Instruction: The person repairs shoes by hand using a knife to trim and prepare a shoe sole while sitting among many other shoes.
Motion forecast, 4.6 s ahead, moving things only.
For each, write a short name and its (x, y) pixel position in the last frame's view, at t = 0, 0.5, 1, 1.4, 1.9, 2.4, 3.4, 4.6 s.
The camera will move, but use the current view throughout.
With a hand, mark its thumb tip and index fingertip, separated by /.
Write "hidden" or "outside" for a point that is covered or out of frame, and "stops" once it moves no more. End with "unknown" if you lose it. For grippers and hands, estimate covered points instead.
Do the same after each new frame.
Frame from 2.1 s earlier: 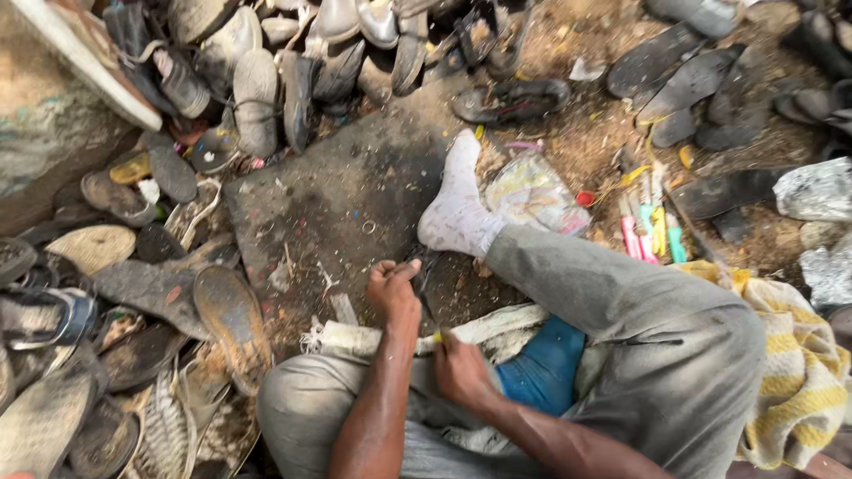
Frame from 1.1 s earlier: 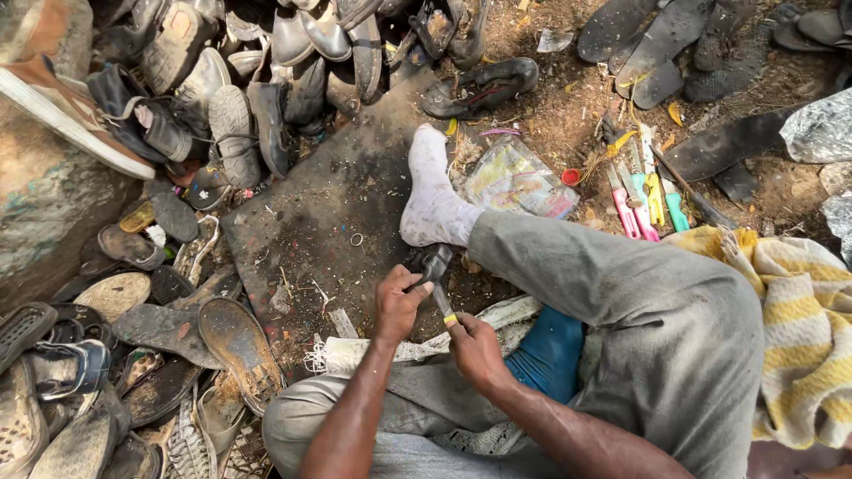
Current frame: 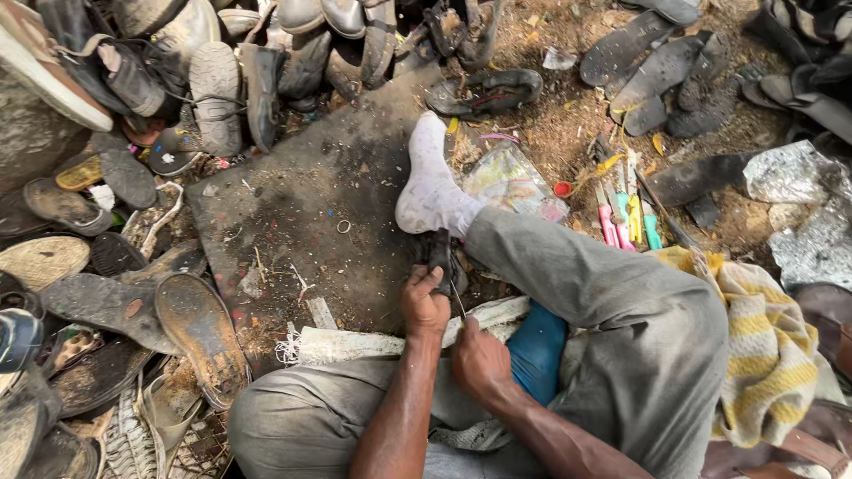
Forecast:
yellow-handled knife: (459, 303) (465, 324) (441, 334) (434, 317) (456, 311) (434, 267) (431, 316) (441, 342)
small black shoe: (439, 259) (453, 265) (447, 258) (443, 261) (438, 268) (387, 290) (392, 281) (405, 255)
left hand: (437, 267)/(438, 268) (450, 304)/(453, 283) (454, 272)/(443, 272) (431, 256)/(425, 253) (441, 298)/(437, 303) (417, 267)/(414, 269) (390, 267)/(375, 257) (420, 263)/(420, 264)
right hand: (463, 337)/(469, 333) (465, 334)/(465, 338) (440, 345)/(444, 336) (435, 341)/(438, 336) (455, 314)/(460, 314) (436, 276)/(440, 275) (441, 326)/(443, 321) (446, 366)/(450, 356)

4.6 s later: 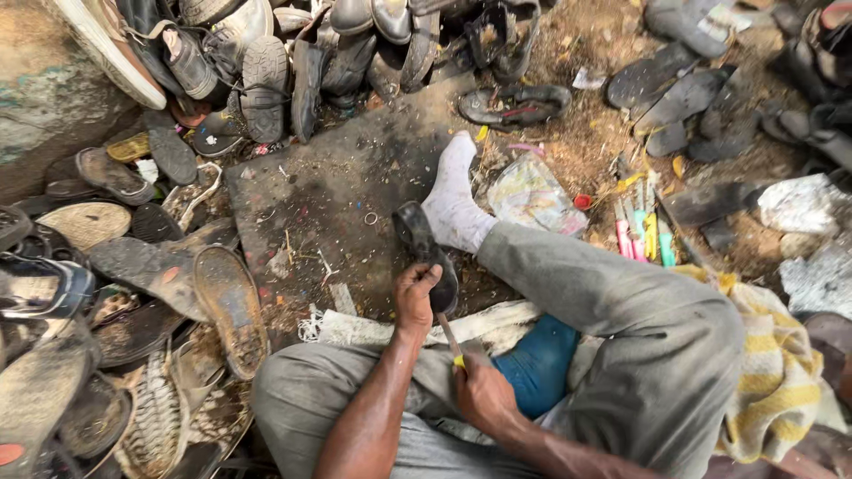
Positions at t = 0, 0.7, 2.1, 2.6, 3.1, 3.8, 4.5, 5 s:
yellow-handled knife: (451, 343) (421, 269) (437, 298) (456, 277) (477, 257) (594, 44) (499, 274) (459, 284)
small black shoe: (426, 255) (382, 266) (417, 271) (413, 277) (340, 240) hidden hidden hidden
black shoe with red trim: (514, 105) (514, 105) (514, 105) (514, 105) (514, 105) (512, 94) (387, 229) (378, 247)
left hand: (439, 265)/(439, 266) (399, 286)/(380, 290) (405, 280)/(394, 282) (577, 198)/(560, 152) (320, 269)/(316, 274) (396, 208)/(389, 205) (388, 241)/(356, 222) (386, 260)/(379, 248)
right hand: (455, 367)/(459, 359) (436, 279)/(433, 273) (454, 312)/(449, 298) (462, 338)/(458, 326) (486, 280)/(489, 261) (557, 80)/(573, 76) (492, 302)/(491, 297) (473, 314)/(465, 308)

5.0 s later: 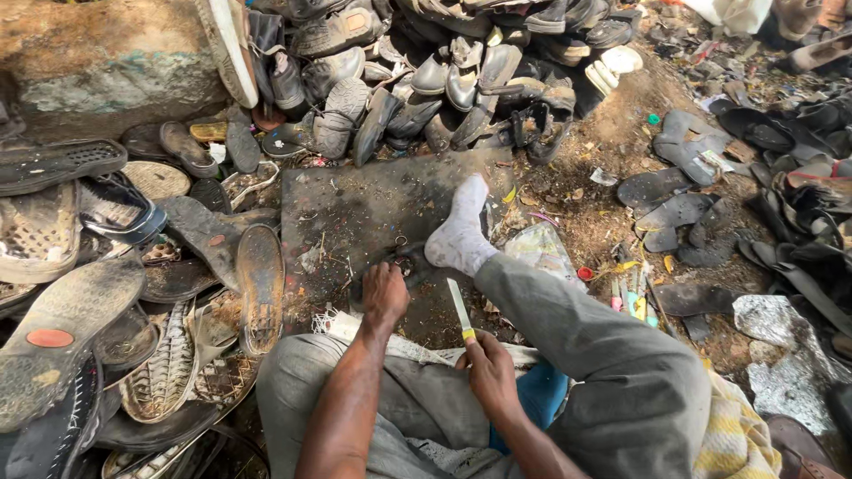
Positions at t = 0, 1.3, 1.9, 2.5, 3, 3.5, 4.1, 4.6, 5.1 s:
yellow-handled knife: (462, 314) (408, 308) (425, 312) (420, 312) (421, 328) (426, 337) (443, 342) (458, 346) (465, 358)
black shoe with red trim: (395, 270) (408, 272) (409, 277) (408, 276) (415, 281) (410, 304) (439, 299) (448, 299) (464, 298)
left hand: (397, 286)/(393, 274) (410, 287)/(405, 286) (412, 292)/(408, 290) (413, 292)/(408, 291) (416, 301)/(409, 297) (414, 327)/(415, 326) (444, 320)/(444, 314) (458, 303)/(455, 299) (468, 306)/(465, 306)
right hand: (470, 342)/(463, 338) (414, 314)/(412, 316) (440, 317)/(431, 320) (423, 317)/(426, 326) (427, 337)/(427, 336) (432, 344)/(431, 343) (456, 352)/(454, 348) (464, 366)/(467, 363) (459, 371)/(464, 368)

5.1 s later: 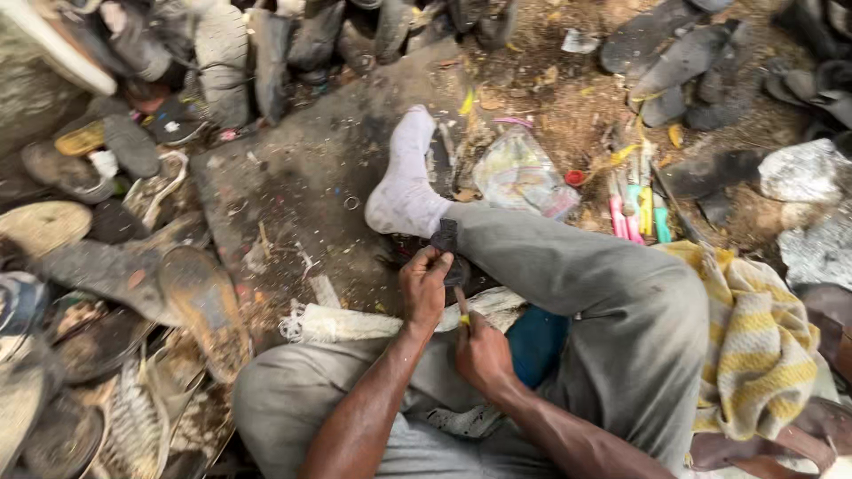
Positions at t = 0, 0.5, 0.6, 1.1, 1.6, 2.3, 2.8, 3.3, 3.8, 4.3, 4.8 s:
yellow-handled knife: (462, 309) (443, 311) (439, 308) (443, 290) (418, 264) (410, 277) (405, 313) (416, 308) (431, 282) (434, 323) (424, 317)
black shoe with red trim: (437, 259) (429, 256) (431, 257) (434, 255) (377, 273) (379, 266) (363, 282) (381, 281) (390, 276) (405, 281) (414, 274)
left hand: (447, 259)/(445, 258) (423, 239)/(420, 252) (422, 243)/(423, 243) (409, 279)/(414, 263) (409, 271)/(401, 282) (392, 261)/(388, 276) (379, 300)/(367, 296) (393, 325)/(394, 311) (419, 293)/(412, 289) (416, 282)/(412, 280) (407, 271)/(411, 273)
right hand: (459, 326)/(464, 319) (440, 320)/(446, 315) (437, 314)/(442, 308) (440, 294)/(447, 294) (421, 274)/(422, 269) (421, 306)/(417, 297) (413, 320)/(416, 311) (428, 324)/(427, 314) (439, 295)/(439, 286) (438, 330)/(441, 329) (426, 333)/(429, 332)

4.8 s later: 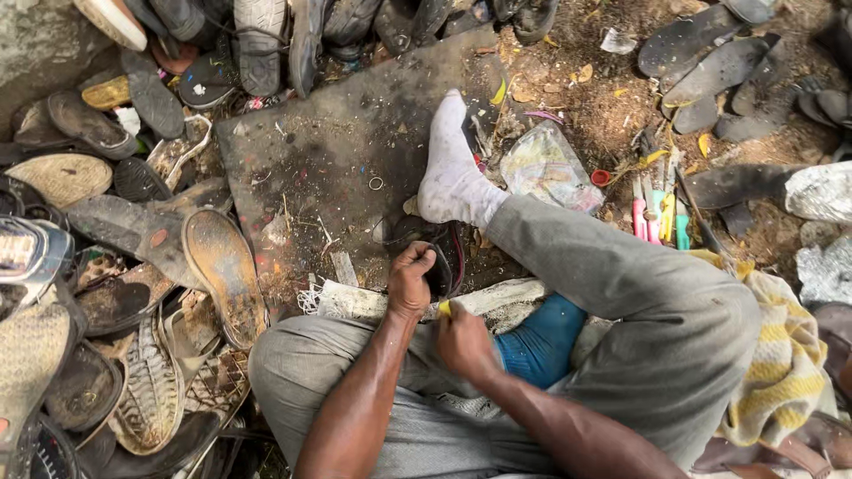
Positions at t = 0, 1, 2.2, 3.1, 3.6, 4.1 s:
yellow-handled knife: (443, 303) (444, 255) (470, 275) (448, 287) (464, 271) (485, 259)
black shoe with red trim: (439, 259) (413, 263) (427, 257) (411, 262) (313, 221) hidden
left hand: (433, 256)/(436, 258) (406, 271)/(396, 274) (439, 261)/(415, 246) (424, 276)/(407, 255) (315, 238)/(309, 248) (474, 232)/(459, 224)
right hand: (445, 319)/(447, 318) (451, 264)/(443, 254) (492, 296)/(485, 280) (473, 309)/(461, 292) (487, 301)/(479, 280) (497, 291)/(492, 278)

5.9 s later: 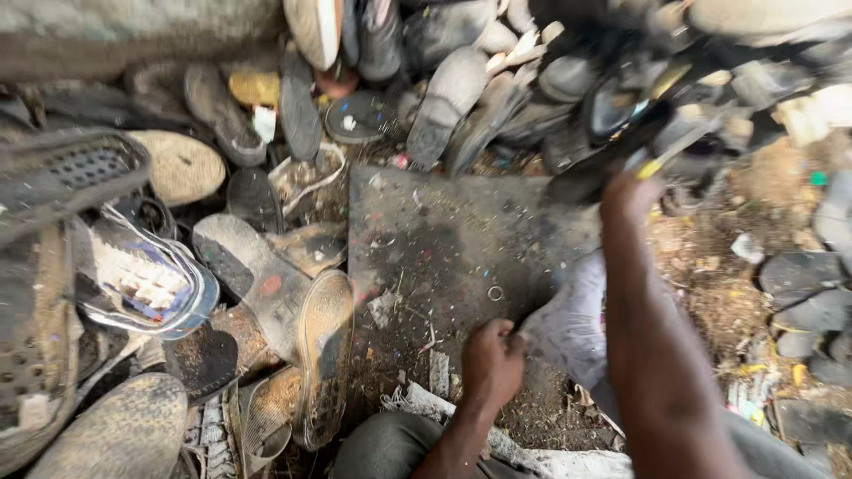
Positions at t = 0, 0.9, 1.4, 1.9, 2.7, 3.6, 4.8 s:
yellow-handled knife: (676, 149) (596, 48) (546, 65) (522, 146) (550, 388) (487, 407) (634, 450)
black shoe with strap: (606, 157) (454, 266) (454, 266) (454, 266) (454, 266) (454, 266) (431, 342)
dusty shoe with treaded sole: hidden (562, 76) (535, 260) stops
left hand: (522, 338)/(510, 329) (499, 322)/(492, 324) (501, 331)/(494, 338) (499, 342)/(495, 349) (469, 357)/(454, 349) (455, 339)/(428, 339) (471, 403)/(466, 389)
right hand: (638, 158)/(634, 160) (589, 64)/(588, 65) (569, 82)/(574, 71) (535, 164)/(554, 158) (600, 391)/(592, 374) (566, 432)/(557, 402) outside/(631, 474)

